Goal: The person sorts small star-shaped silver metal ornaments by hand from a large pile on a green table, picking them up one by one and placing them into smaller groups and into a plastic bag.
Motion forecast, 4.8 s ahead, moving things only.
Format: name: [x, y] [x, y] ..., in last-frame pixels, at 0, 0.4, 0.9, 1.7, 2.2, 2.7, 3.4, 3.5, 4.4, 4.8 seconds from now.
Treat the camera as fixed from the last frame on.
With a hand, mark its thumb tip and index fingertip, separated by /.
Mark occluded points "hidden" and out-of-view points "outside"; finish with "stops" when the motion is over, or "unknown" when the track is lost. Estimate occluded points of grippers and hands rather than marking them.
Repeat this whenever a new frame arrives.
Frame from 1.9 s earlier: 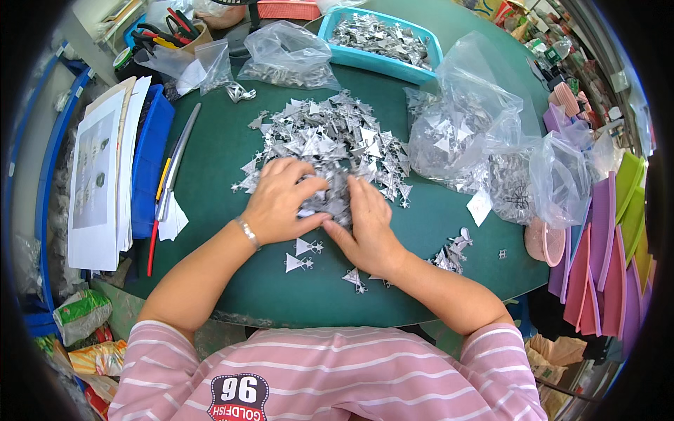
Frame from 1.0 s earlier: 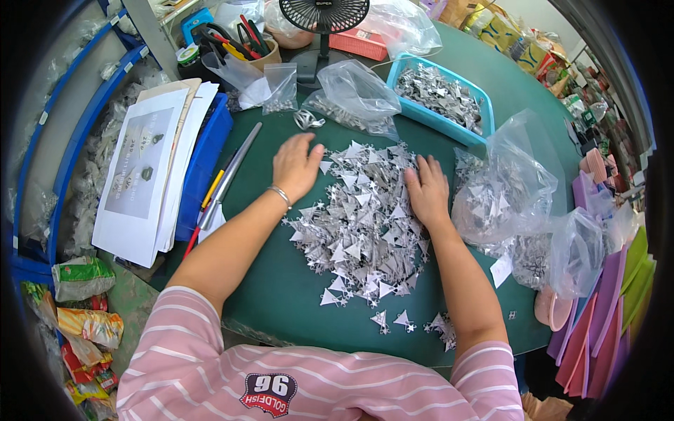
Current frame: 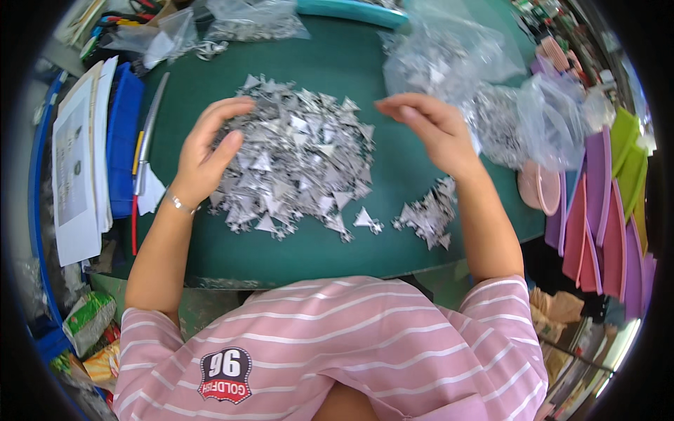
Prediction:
small pile of silver ornaments: [429, 215] [417, 226] [418, 233] [418, 236] [426, 228] [443, 230] stops
silver triangle star ornament: hidden hidden hidden hidden hidden hidden hidden hidden [365, 194] [389, 221]
silver triangle star ornament: hidden hidden hidden hidden hidden hidden [363, 232] [364, 232] [357, 260] [357, 260]
left hand: [242, 132]/[248, 112] [356, 244]/[366, 227] [328, 234]/[338, 226] [309, 256]/[313, 252] [311, 258]/[315, 254] [322, 254]/[324, 237] [313, 253]/[315, 252] stops
right hand: [402, 112]/[386, 102] [396, 230]/[409, 204] [400, 261]/[405, 244] [452, 189]/[458, 178] [413, 246]/[422, 219] [341, 244]/[332, 220] [369, 241]/[371, 238] [362, 244]/[364, 242] [369, 196]/[377, 183] [407, 201]/[397, 198]

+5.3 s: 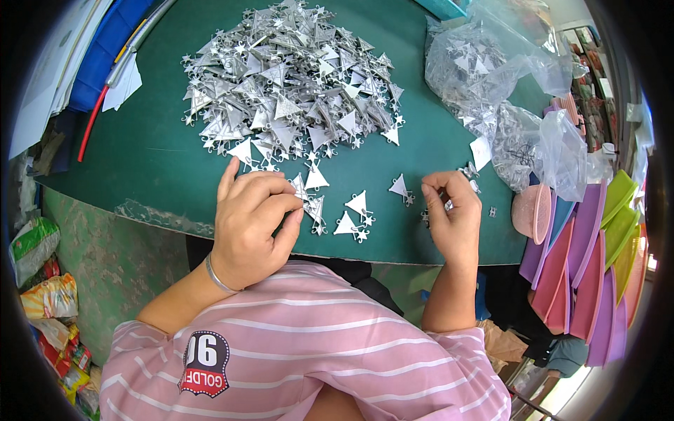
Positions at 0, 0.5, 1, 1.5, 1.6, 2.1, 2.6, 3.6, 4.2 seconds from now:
silver triangle star ornament: [400, 188] [419, 194] [426, 195] [362, 225] [319, 224] [291, 222] [294, 215] stops
silver triangle star ornament: [392, 134] [392, 134] [392, 134] [392, 134] [392, 134] [389, 164] [417, 166] [389, 172] [396, 167]
right hand: [428, 187]/[430, 183] [421, 194]/[414, 193] [437, 201]/[419, 198] [384, 213]/[381, 209] [380, 173]/[381, 165] [413, 162]/[407, 152] [424, 169]/[409, 167] [395, 184]/[405, 171] [411, 178]/[418, 169]

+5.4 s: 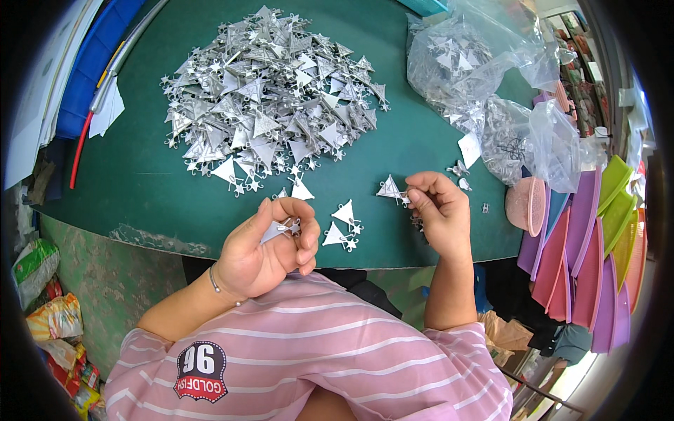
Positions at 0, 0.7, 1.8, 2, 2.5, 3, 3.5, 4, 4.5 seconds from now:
silver triangle star ornament: [277, 230] [275, 230] [276, 229] [275, 229] [232, 309] hidden hidden hidden hidden
silver triangle star ornament: [391, 189] [364, 193] [423, 186] [465, 178] hidden hidden hidden hidden hidden
silver triangle star ornament: [345, 215] [345, 215] [345, 215] [345, 215] [345, 215] [355, 211] [396, 222] [426, 236] hidden
left hand: [261, 195]/[307, 211] [261, 196]/[308, 211] [259, 195]/[307, 209] [257, 193]/[304, 210] [199, 331]/[279, 350] unknown
right hand: [410, 191]/[408, 182] [383, 198]/[386, 191] [434, 183]/[427, 179] [466, 183]/[471, 177] [364, 223]/[369, 216] [370, 210]/[371, 209] [400, 214]/[389, 214] [439, 213]/[427, 202] [350, 239]/[355, 233]

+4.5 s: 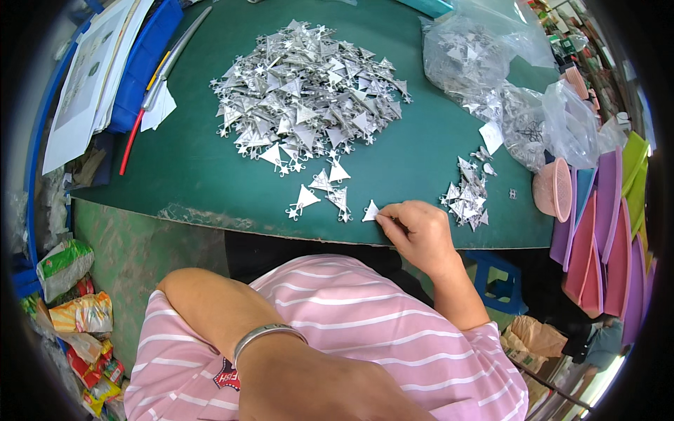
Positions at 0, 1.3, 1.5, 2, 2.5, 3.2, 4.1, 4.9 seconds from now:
silver triangle star ornament: [372, 213] [473, 187] [459, 175] [424, 149] stops
silver triangle star ornament: [337, 171] [337, 171] [337, 171] [337, 171] [337, 171] [373, 189] [375, 174] hidden
left hand: outside outside [162, 385]/[276, 389] outside [220, 236]/[260, 245] [261, 188]/[275, 197] [265, 191]/[278, 202] [347, 189]/[348, 187]
right hand: [383, 219]/[387, 214] [475, 174]/[470, 176] [471, 179]/[471, 183] [370, 172]/[370, 168] [386, 176]/[378, 167] [385, 197]/[394, 186] [375, 186]/[391, 180] [350, 192]/[356, 186]

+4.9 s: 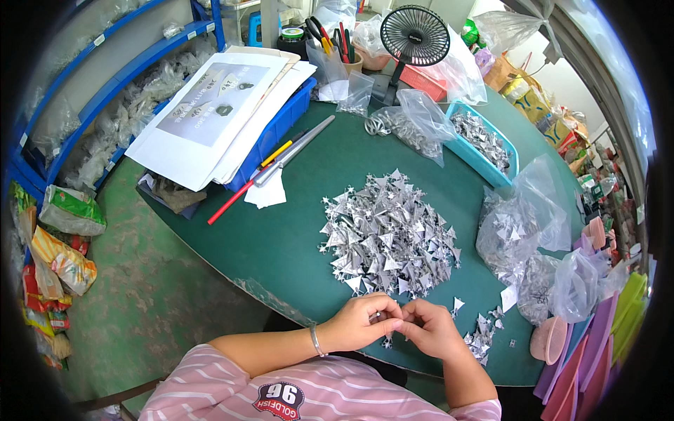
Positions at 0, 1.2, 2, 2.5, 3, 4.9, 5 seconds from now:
silver triangle star ornament: hidden [434, 276] [418, 319] [451, 318] hidden hidden hidden
left hand: [396, 322]/[396, 320] [345, 300]/[362, 303] [333, 292]/[356, 301] [337, 294]/[356, 301] [340, 294]/[358, 302] [371, 327]/[385, 313] [371, 326]/[385, 313]
right hand: [395, 324]/[400, 320] [436, 287]/[437, 284] [425, 323]/[429, 320] [461, 320]/[448, 322] [436, 292]/[446, 289] [419, 334]/[428, 325] [419, 334]/[429, 325]

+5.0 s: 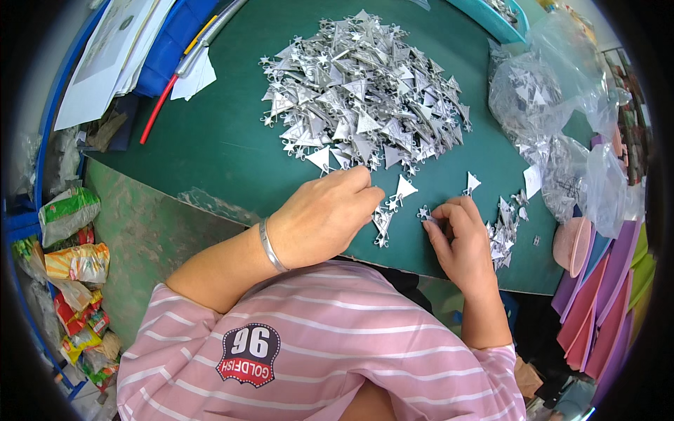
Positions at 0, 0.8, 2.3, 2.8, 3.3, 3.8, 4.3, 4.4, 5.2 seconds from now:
silver triangle star ornament: [382, 223] [383, 229] [363, 217] [363, 217] [363, 217] [359, 224] [365, 225] [367, 225] hidden
silver triangle star ornament: hidden hidden hidden [414, 231] [426, 228] [418, 226] [453, 243] [495, 247] hidden
left hand: [362, 219]/[377, 199] [362, 216]/[371, 199] [376, 198]/[375, 192] [306, 153]/[331, 145] [311, 178]/[343, 176] [354, 221]/[357, 217] [360, 225]/[361, 221] [360, 223]/[360, 217] [380, 210]/[381, 199]
right hand: [429, 226]/[440, 213] [377, 248]/[386, 219] [439, 231]/[441, 222] [413, 232]/[419, 230] [509, 202]/[499, 198] [420, 233]/[424, 229] [444, 237]/[445, 236] [487, 227]/[478, 230] [411, 207]/[418, 205]

